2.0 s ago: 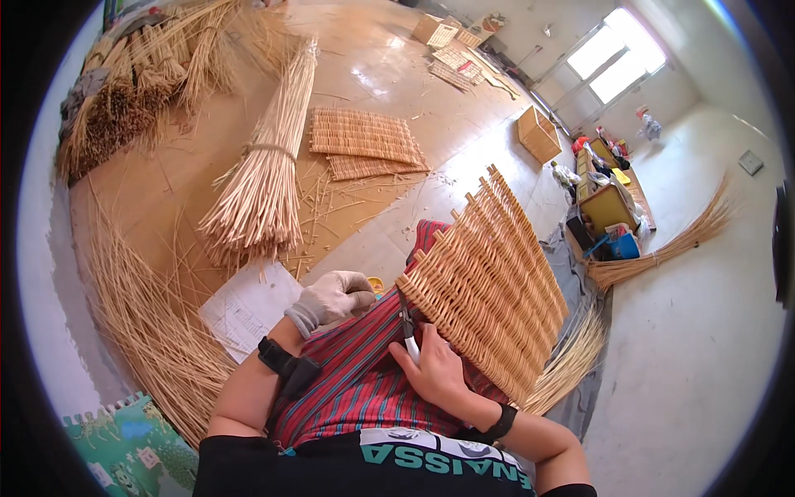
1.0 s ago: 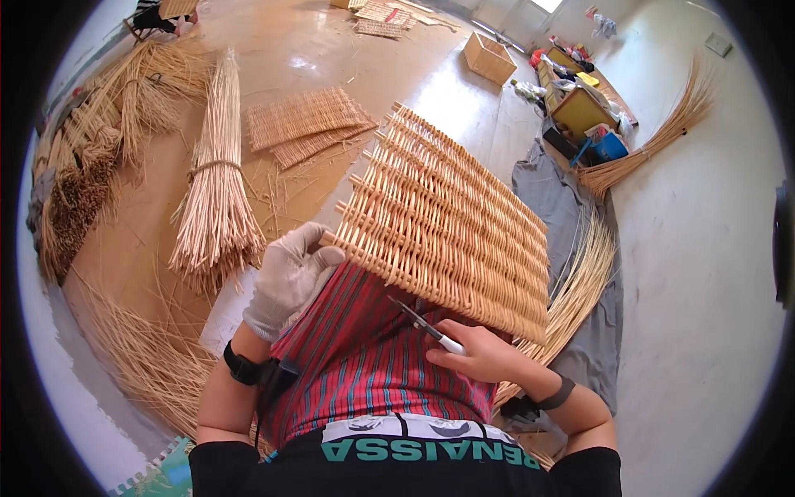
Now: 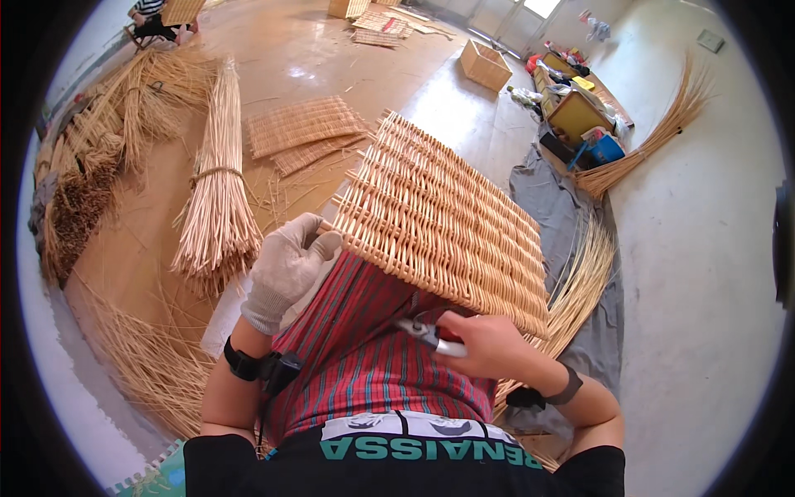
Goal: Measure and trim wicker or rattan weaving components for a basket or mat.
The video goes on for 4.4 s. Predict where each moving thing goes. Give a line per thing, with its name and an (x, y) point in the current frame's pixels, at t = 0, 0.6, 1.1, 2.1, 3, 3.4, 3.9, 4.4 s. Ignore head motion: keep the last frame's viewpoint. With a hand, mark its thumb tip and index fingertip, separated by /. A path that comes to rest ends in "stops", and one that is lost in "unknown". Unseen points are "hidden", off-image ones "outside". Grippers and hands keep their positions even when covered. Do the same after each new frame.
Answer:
woven wicker panel: (441, 224) (453, 219) (453, 218) (498, 226) (497, 225) (493, 227) (494, 221) (478, 225)
red-handled pruning shears: (429, 335) (539, 322) (526, 296) (480, 338) (484, 327) (473, 332) (486, 315) (485, 306)
left hand: (340, 235)/(337, 238) (393, 256)/(407, 222) (416, 318)/(448, 264) (482, 289)/(505, 258) (486, 289)/(500, 260) (487, 289)/(501, 261) (495, 269)/(510, 246) (486, 225)/(496, 195)
right hand: (439, 349)/(449, 323) (515, 331)/(528, 328) (506, 299)/(504, 300) (478, 347)/(480, 333) (478, 337)/(479, 310) (468, 339)/(475, 333) (481, 318)/(482, 303) (479, 307)/(482, 310)

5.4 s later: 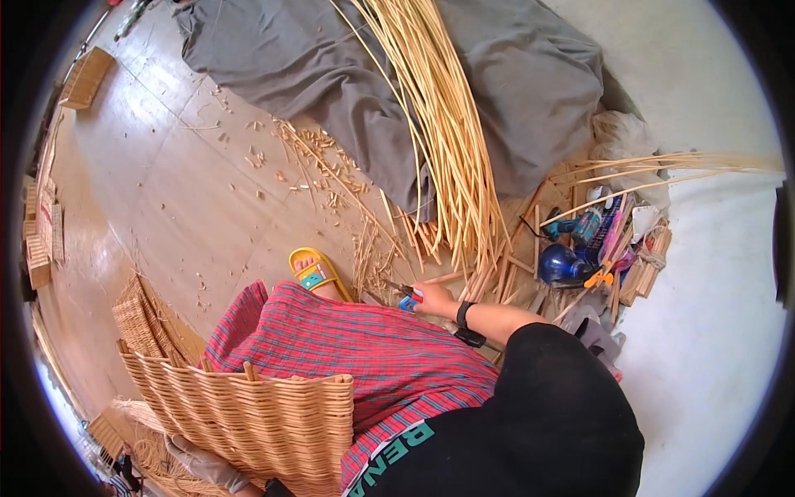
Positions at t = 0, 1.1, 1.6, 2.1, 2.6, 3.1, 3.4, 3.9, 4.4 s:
woven wicker panel: (258, 420) (248, 417) (235, 416) (221, 427) (253, 409) (265, 393) (260, 401) (257, 417) (247, 399)
red-handled pruning shears: (407, 292) (399, 249) (388, 267) (412, 339) (410, 348) (422, 379) (408, 385) (403, 365) (407, 268)
blue tape measure: (407, 303) (395, 276) (395, 272) (396, 369) (378, 380) (399, 375) (402, 370) (405, 374) (402, 287)
left hand: (172, 437)/(166, 435) (199, 427)/(169, 416) (275, 430)/(268, 424) (359, 386)/(367, 375) (103, 340)/(117, 342) (124, 311)/(131, 313) (126, 316)/(131, 306) (133, 337)/(135, 330) (197, 435)/(168, 426)
right hand: (410, 307)/(415, 293) (399, 267)/(408, 244) (395, 286)/(400, 263) (397, 379)/(378, 340) (406, 369)/(406, 338) (429, 372)/(419, 349) (426, 371)/(412, 353) (414, 369)/(402, 345) (396, 289)/(405, 277)

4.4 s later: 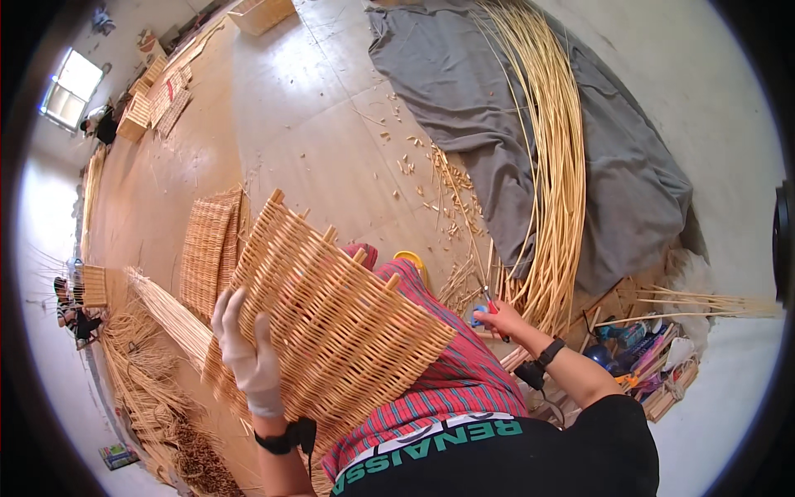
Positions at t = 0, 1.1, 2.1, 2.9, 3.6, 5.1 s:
woven wicker panel: (323, 323) (319, 324) (292, 336) (291, 336) (288, 332) (314, 332)
red-handled pruning shears: (489, 302) (421, 299) (404, 242) (401, 240) (403, 239) (389, 256)
left hand: (266, 317)/(245, 292) (273, 353)/(242, 338) (293, 342)/(265, 326) (290, 343)/(265, 325) (289, 340)/(263, 324) (270, 354)/(246, 341)
right hand: (474, 314)/(483, 310) (421, 313)/(419, 288) (368, 260)/(378, 262) (361, 265)/(371, 264) (359, 265)/(369, 264) (381, 278)/(399, 262)

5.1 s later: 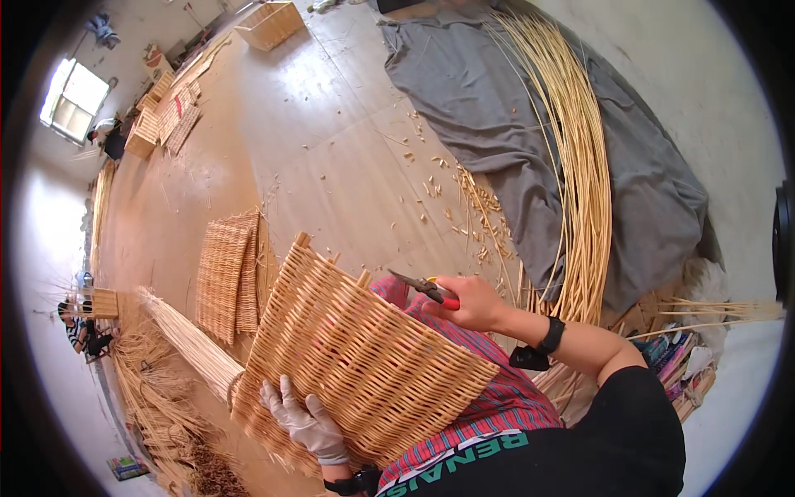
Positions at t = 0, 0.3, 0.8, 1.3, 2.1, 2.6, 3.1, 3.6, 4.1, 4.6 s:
woven wicker panel: (350, 367) (352, 365) (354, 364) (352, 364) (344, 368) (341, 379) (313, 386) (291, 397) (288, 390) (289, 384)
red-handled pruning shears: (431, 291) (405, 293) (410, 268) (380, 266) (357, 250) (448, 268) (452, 291) (437, 339) (423, 353) (419, 356)
right hand: (424, 315)/(441, 297) (406, 316)/(402, 278) (403, 292)/(412, 279) (375, 287)/(389, 272) (353, 266)/(361, 249) (439, 287)/(446, 298) (456, 332)/(450, 325) (428, 362)/(433, 333) (420, 379)/(434, 344) (420, 381)/(432, 348)

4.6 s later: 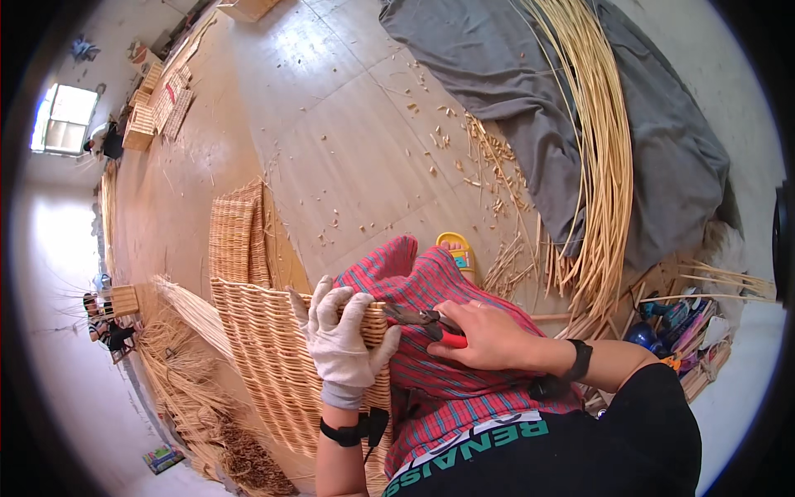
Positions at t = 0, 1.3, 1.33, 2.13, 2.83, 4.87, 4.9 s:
red-handled pruning shears: (430, 324) (426, 315) (427, 311) (425, 314) (442, 377) (430, 361) (429, 360)
left hand: (396, 327)/(369, 300) (394, 329)/(357, 292) (394, 329)/(354, 291) (375, 325)/(332, 288) (386, 339)/(348, 304) (381, 385)/(346, 364) (381, 385)/(346, 364)
right hand: (431, 352)/(444, 315) (429, 335)/(439, 297) (432, 335)/(445, 296) (444, 334)/(453, 306) (443, 391)/(440, 371) (426, 370)/(423, 359) (426, 370)/(423, 359)

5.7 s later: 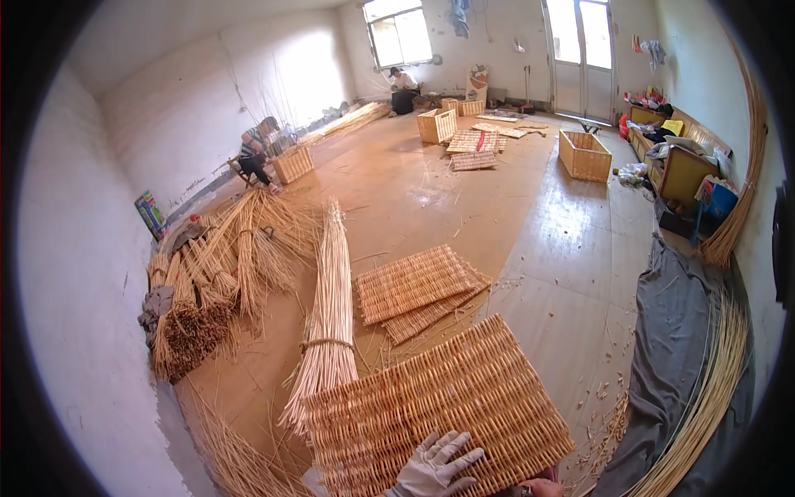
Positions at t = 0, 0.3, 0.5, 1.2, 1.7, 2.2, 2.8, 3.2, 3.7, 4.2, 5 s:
woven wicker panel: (437, 416) (437, 416) (438, 417) (438, 416) (439, 415) (448, 415) (459, 414) (455, 395) (482, 435) (499, 427) (505, 413)
red-handled pruning shears: (519, 491) (520, 490) (519, 491) hidden hidden hidden hidden (559, 479) (597, 457) (565, 471) (544, 466)
right hand: outside/(521, 490) outside/(521, 491) outside/(522, 492) outside/(521, 492) outside/(521, 492) outside/(520, 494) (508, 496)/(523, 495) (539, 485)/(534, 478) (577, 466)/(571, 462) (551, 484)/(564, 473) (531, 478)/(548, 469)

